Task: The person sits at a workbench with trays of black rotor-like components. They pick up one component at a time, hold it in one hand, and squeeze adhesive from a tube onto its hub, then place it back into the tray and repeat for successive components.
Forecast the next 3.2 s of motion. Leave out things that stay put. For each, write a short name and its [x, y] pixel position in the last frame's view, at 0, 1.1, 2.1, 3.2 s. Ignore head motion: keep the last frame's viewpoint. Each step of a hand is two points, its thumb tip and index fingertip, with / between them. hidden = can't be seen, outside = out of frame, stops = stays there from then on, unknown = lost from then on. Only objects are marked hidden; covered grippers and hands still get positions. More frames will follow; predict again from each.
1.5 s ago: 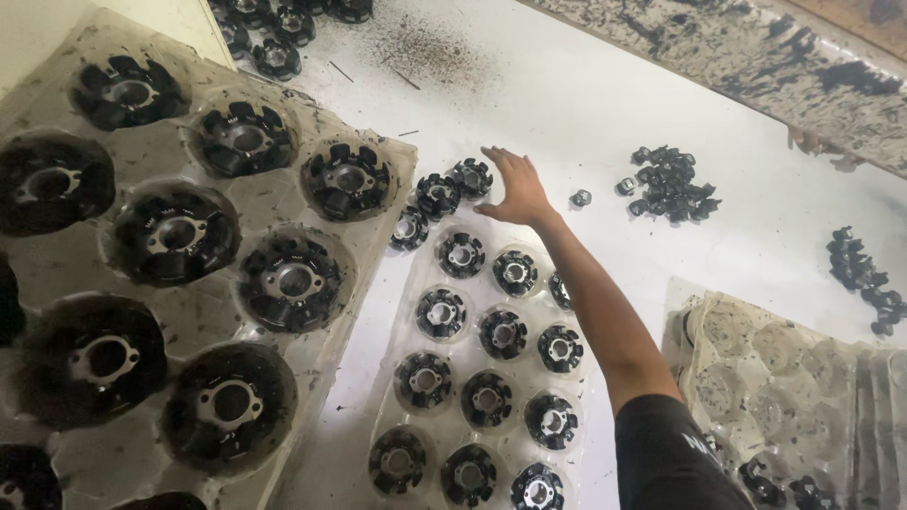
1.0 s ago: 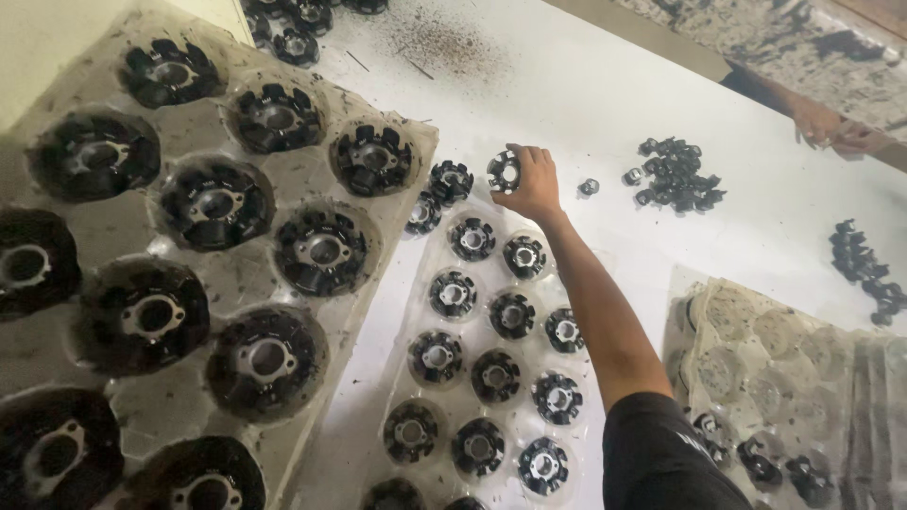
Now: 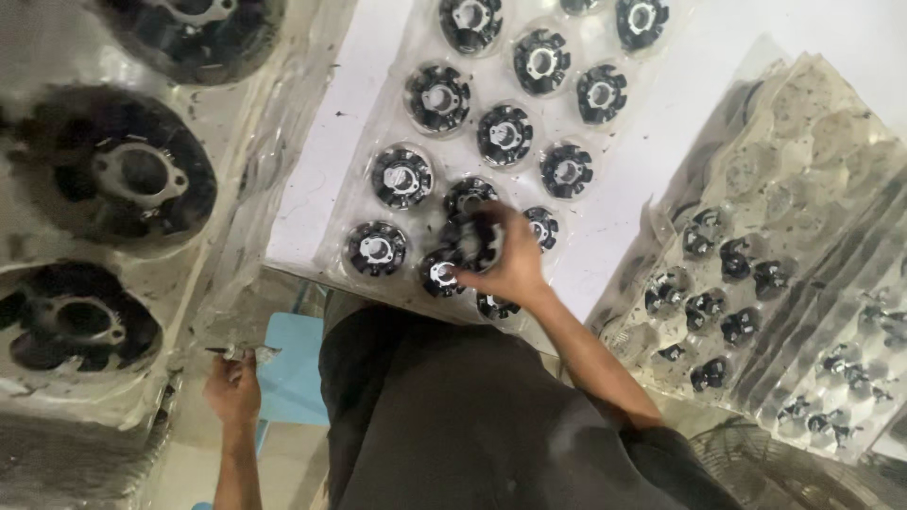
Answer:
black rotor component: [479, 241] outside hidden hidden
adhesive tube with black nozzle: [244, 353] hidden hidden [366, 298]
left hand: [250, 340]/[239, 343] [202, 295]/[184, 305] outside [372, 305]/[357, 286]
right hand: [454, 268]/[490, 205] outside outside [468, 237]/[448, 181]

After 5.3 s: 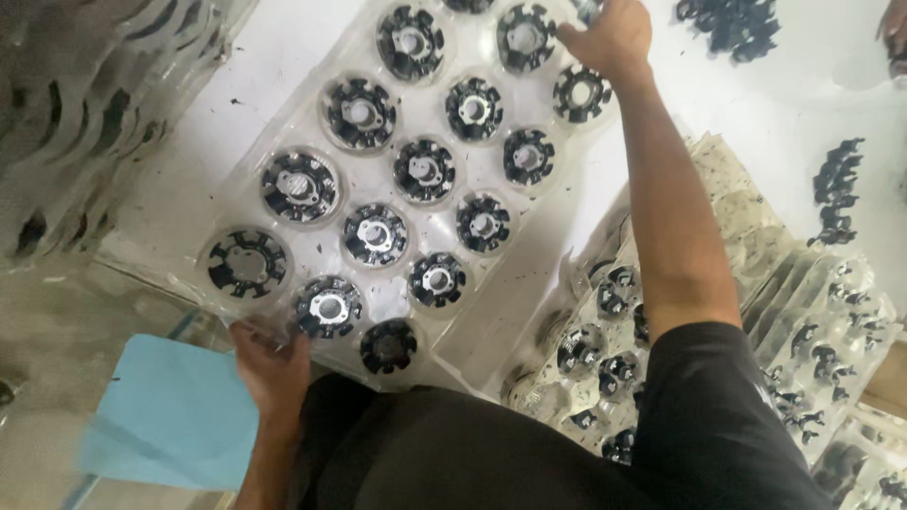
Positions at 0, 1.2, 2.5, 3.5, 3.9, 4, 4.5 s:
clear plastic tray of rotors: [422, 170] [348, 189] outside stops
adhesive tube with black nozzle: [588, 10] outside hidden hidden hidden hidden hidden
left hand: [301, 331]/[266, 318] outside unknown
right hand: [548, 17]/outside outside unknown

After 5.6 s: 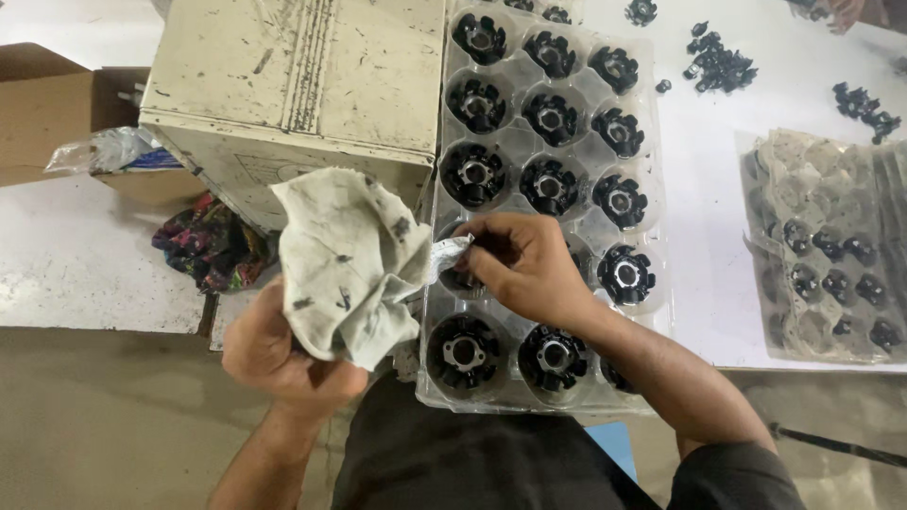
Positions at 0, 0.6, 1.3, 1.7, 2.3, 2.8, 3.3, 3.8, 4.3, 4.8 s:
adhesive tube with black nozzle: [445, 255] [399, 276] [417, 269] [427, 271] [426, 298] [421, 299] [423, 295] [415, 310] [410, 324] [424, 320]
stained pale rag: [351, 266] [284, 230] [316, 203] [354, 199] [357, 235] [350, 239] [346, 235] [331, 257] [304, 258] [345, 250]
left hand: [364, 295]/[318, 254] [294, 269]/[273, 247] [317, 215]/[303, 186] [341, 210]/[340, 186] [342, 244]/[343, 237] [340, 245]/[340, 235] [338, 243]/[334, 227] [342, 271]/[331, 249] [306, 280]/[262, 254] [349, 263]/[336, 249]
right hand: [472, 252]/[452, 239] [467, 295]/[453, 269] [479, 313]/[480, 284] [455, 306]/[447, 308] [443, 340]/[435, 329] [439, 324]/[441, 336] [449, 303]/[449, 321] [425, 348]/[424, 341] [447, 339]/[431, 355] [441, 364]/[442, 356]

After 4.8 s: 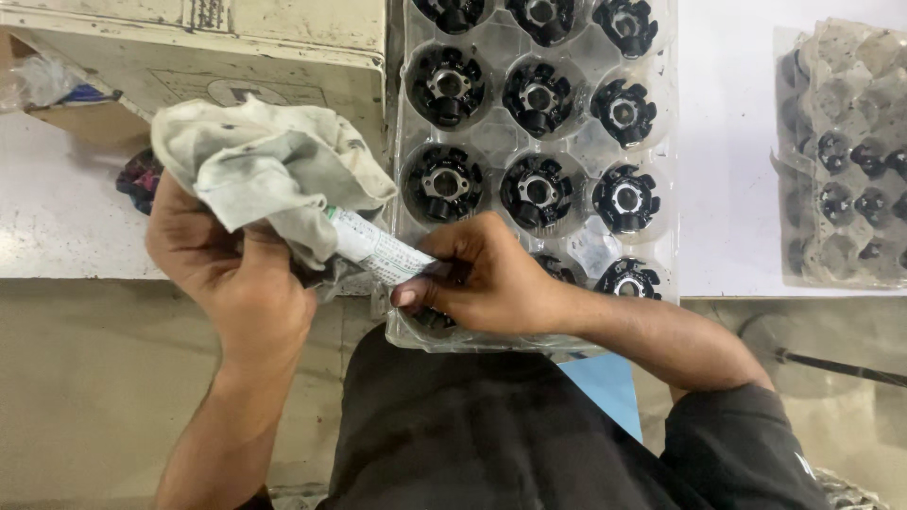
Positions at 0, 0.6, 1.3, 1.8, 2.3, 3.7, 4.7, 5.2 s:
adhesive tube with black nozzle: [378, 251] [403, 260] [430, 226] [431, 232] [421, 266] [797, 331] [880, 301] [811, 265]
stained pale rag: [272, 170] [339, 113] [356, 120] [381, 122] [301, 174] [715, 346] outside [901, 115]
left hand: [269, 185]/[253, 168] [300, 99]/[325, 80] [313, 140]/[317, 134] [346, 94]/[364, 70] [285, 218]/[217, 148] [793, 370]/[787, 331] outside [699, 210]/[713, 195]
right hand: [397, 298]/[403, 290] [460, 374]/[438, 357] [464, 253]/[451, 265] [470, 293]/[437, 296] [459, 338]/[481, 222] [806, 349]/[772, 329] [898, 316]/[889, 307] [831, 275]/[820, 265]

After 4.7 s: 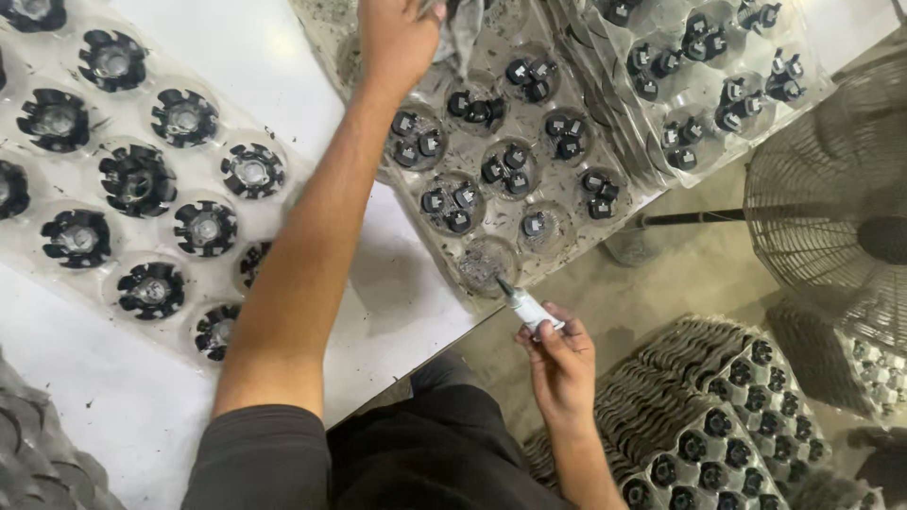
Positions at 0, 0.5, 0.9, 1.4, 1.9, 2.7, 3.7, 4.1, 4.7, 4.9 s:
adhesive tube with black nozzle: [533, 312] [437, 316] [370, 334] [388, 364] [378, 361] [372, 453] [371, 491] [370, 490] [384, 490] [377, 484]
clear plastic tray of rotors: [135, 187] [143, 193] [133, 222] [184, 348] [188, 305] stops
black rotor component: [136, 178] [136, 178] [136, 178] [136, 178] [191, 257] outside outside outside outside outside
left hand: [445, 5]/outside [311, 292]/[308, 273] [282, 333]/[290, 323] [315, 445]/[300, 433] [235, 282]/[190, 278] outside outside outside outside/[226, 495] outside/[240, 475]
right hand: [550, 328]/[548, 309] [457, 324]/[450, 305] [388, 342]/[383, 323] [403, 380]/[401, 354] [399, 376]/[395, 349] [388, 457]/[396, 443] [375, 490]/[390, 497] [378, 489]/[395, 500] [391, 489]/[407, 501] [386, 483]/[401, 499]

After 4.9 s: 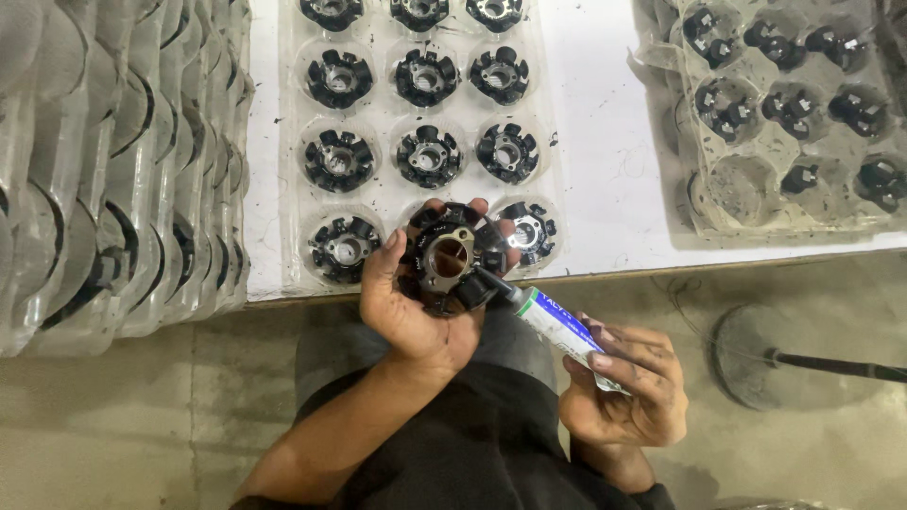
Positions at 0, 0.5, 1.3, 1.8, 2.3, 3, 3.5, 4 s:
adhesive tube with black nozzle: [564, 330] [565, 329] [615, 298] [590, 294] [626, 218] [599, 202] [638, 187] [631, 191]
clear plastic tray of rotors: [424, 79] [424, 79] [424, 79] [424, 79] [424, 79] [424, 79] [463, 68] [461, 67]
black rotor component: [451, 258] [448, 258] [363, 29] [265, 50] outside [284, 39] [284, 39] [289, 32]
left hand: [390, 234]/[441, 202] [394, 227]/[446, 203] outside outside outside [280, 119]/[258, 74] [340, 152]/[314, 124] [298, 40]/[268, 28]
right hand: [569, 340]/[602, 355] [570, 337]/[603, 349] [646, 313]/[654, 296] [616, 306]/[618, 294] [640, 233]/[653, 230] [619, 216]/[622, 211] [652, 205]/[658, 203] [647, 207]/[654, 204]

